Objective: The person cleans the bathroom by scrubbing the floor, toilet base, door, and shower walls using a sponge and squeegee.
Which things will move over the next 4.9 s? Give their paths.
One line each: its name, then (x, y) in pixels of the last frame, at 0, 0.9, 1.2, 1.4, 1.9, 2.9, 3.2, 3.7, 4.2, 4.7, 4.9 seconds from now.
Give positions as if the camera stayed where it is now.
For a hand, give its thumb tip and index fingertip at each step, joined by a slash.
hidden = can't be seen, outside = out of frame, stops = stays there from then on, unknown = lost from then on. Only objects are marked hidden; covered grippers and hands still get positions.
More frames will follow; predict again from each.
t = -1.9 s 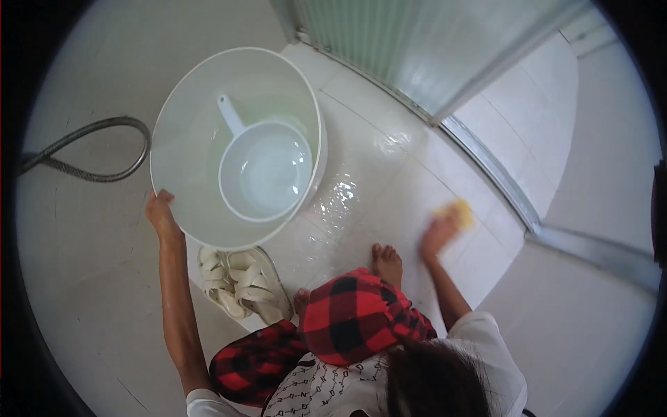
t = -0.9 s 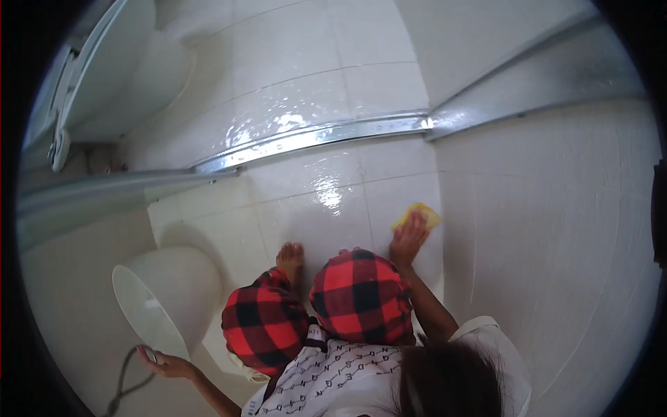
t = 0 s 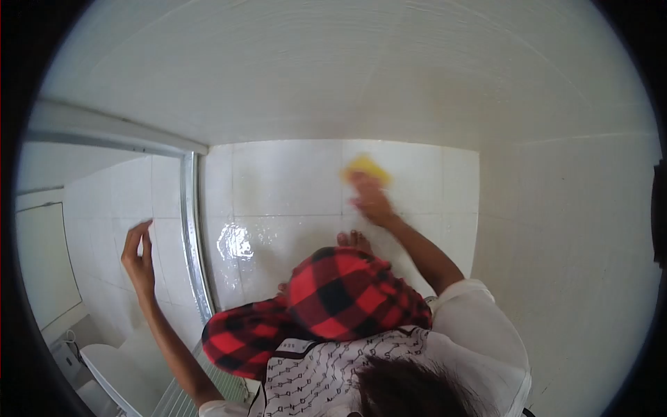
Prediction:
yellow sponge: (366, 173) (442, 250) (455, 317) (479, 184) (434, 173) (212, 174) (137, 135) (161, 117) (40, 150) (44, 134) (173, 159)
left hand: (145, 229)/(150, 219) (306, 172)/(320, 167) (205, 194)/(210, 189) (237, 172)/(244, 165) (179, 231)/(184, 226) (41, 237)/(41, 222) (44, 284)/(40, 270) (67, 241)/(65, 228) (74, 234)/(74, 221) (74, 251)/(73, 240) (72, 249)/(71, 237)
right hand: (353, 201)/(356, 175) (415, 261)/(437, 244) (463, 286)/(467, 305) (455, 182)/(477, 186) (396, 174)/(423, 167) (221, 188)/(210, 184) (147, 140)/(140, 143) (179, 121)/(156, 128) (58, 154)/(42, 167) (64, 141)/(45, 151) (182, 165)/(170, 163)

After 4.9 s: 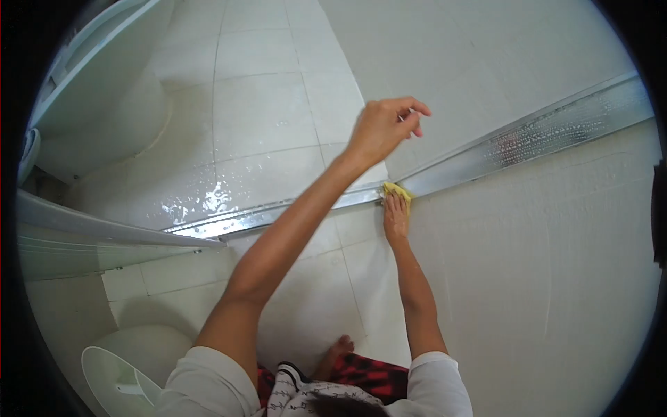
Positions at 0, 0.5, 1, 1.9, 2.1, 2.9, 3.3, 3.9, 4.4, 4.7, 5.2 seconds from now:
yellow sponge: (397, 195) (612, 173) hidden hidden hidden hidden hidden hidden hidden hidden (636, 286)
left hand: (417, 117)/(426, 119) (417, 149)/(426, 151) (444, 205)/(454, 198) (489, 176)/(490, 152) (483, 180)/(491, 154) (469, 180)/(482, 148) (471, 180)/(487, 150) (471, 177)/(492, 152) (474, 175)/(491, 154) (470, 174)/(487, 153) (471, 180)/(497, 157)
right hand: (392, 205)/(393, 191) (594, 174)/(600, 169) unknown

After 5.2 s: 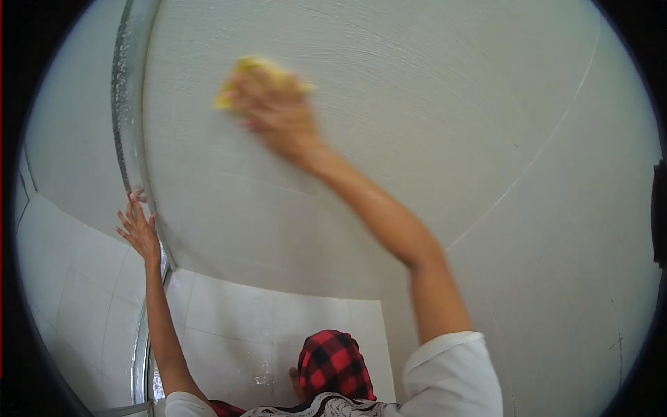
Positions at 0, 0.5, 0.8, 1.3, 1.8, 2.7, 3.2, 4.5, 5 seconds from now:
yellow sponge: (258, 85) (302, 201) (431, 95) (348, 176) (409, 216) (240, 174) (162, 118) (341, 271) (382, 270)
right hand: (277, 100)/(279, 63) (311, 202)/(302, 185) (390, 132)/(416, 108) (362, 188)/(381, 159) (393, 233)/(407, 208) (259, 182)/(244, 165) (164, 139)/(154, 114) (348, 276)/(338, 265) (385, 279)/(377, 266)

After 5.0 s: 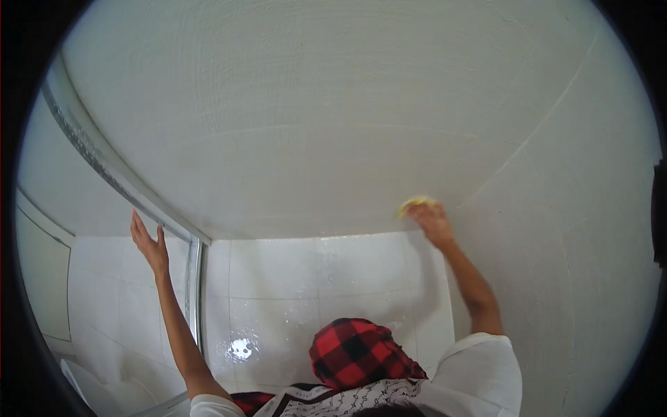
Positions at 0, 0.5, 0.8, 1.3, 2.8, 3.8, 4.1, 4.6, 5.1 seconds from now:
yellow sponge: (418, 206) (426, 193) (472, 189) (385, 225) (390, 203) (278, 232) (283, 244) (234, 242) (410, 233)
left hand: (157, 226)/(133, 211) (165, 225)/(141, 209) (161, 237)/(136, 223) (173, 222)/(150, 207) (178, 218)/(146, 205) (169, 225)/(145, 207) (168, 229)/(149, 207) (177, 232)/(156, 213) (363, 238)/(369, 230)
right hand: (424, 216)/(412, 202) (406, 198)/(424, 182) (454, 187)/(471, 189) (391, 223)/(403, 223) (358, 206)/(383, 203) (295, 246)/(278, 236) (283, 260)/(280, 244) (229, 269)/(231, 247) (379, 268)/(385, 250)

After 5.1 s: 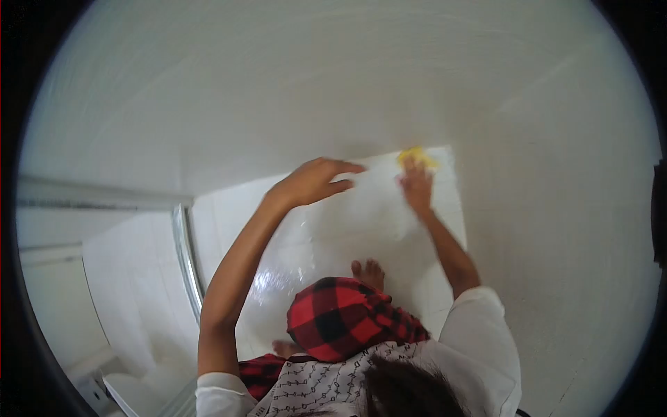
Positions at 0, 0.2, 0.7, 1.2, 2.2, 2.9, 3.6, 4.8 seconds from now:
yellow sponge: (417, 160) (426, 218) (448, 188) hidden hidden hidden hidden hidden
left hand: (349, 188)/(358, 173) (459, 153)/(464, 139) (467, 151)/(475, 139) (477, 122)/(492, 107) (493, 97)/(495, 84) (521, 133)/(540, 94) (558, 166)/(582, 122) (527, 184)/(570, 156)
right hand: (382, 204)/(388, 182) (411, 231)/(417, 209) (445, 196)/(444, 185) unknown

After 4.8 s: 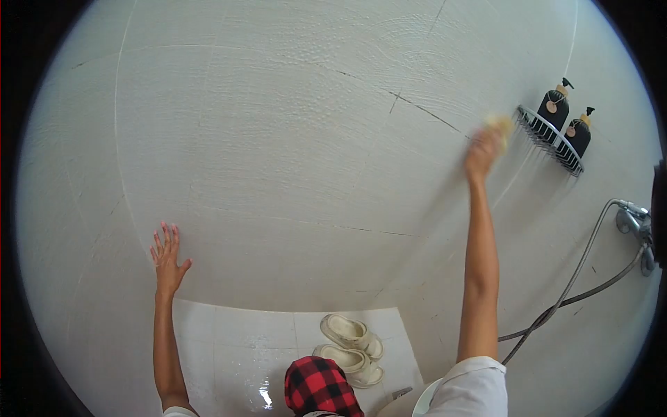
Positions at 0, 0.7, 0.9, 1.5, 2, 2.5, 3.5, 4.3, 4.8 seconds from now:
yellow sponge: (496, 132) (499, 124) (523, 147) (478, 209) (454, 232) (412, 159) (222, 237) (272, 151) (294, 241)
left hand: (187, 264)/(173, 226) (184, 258)/(174, 226) (182, 257)/(174, 227) (184, 257)/(176, 228) (188, 255)/(178, 227) (189, 256)/(181, 227) (152, 248)/(132, 224) (169, 248)/(158, 231) (175, 255)/(178, 243)
right hand: (460, 126)/(476, 111) (495, 140)/(504, 126) (508, 147)/(517, 137) (452, 217)/(461, 210) (431, 228)/(445, 222) (374, 196)/(383, 174) (235, 254)/(224, 243) (249, 202)/(248, 175) (302, 260)/(294, 249)

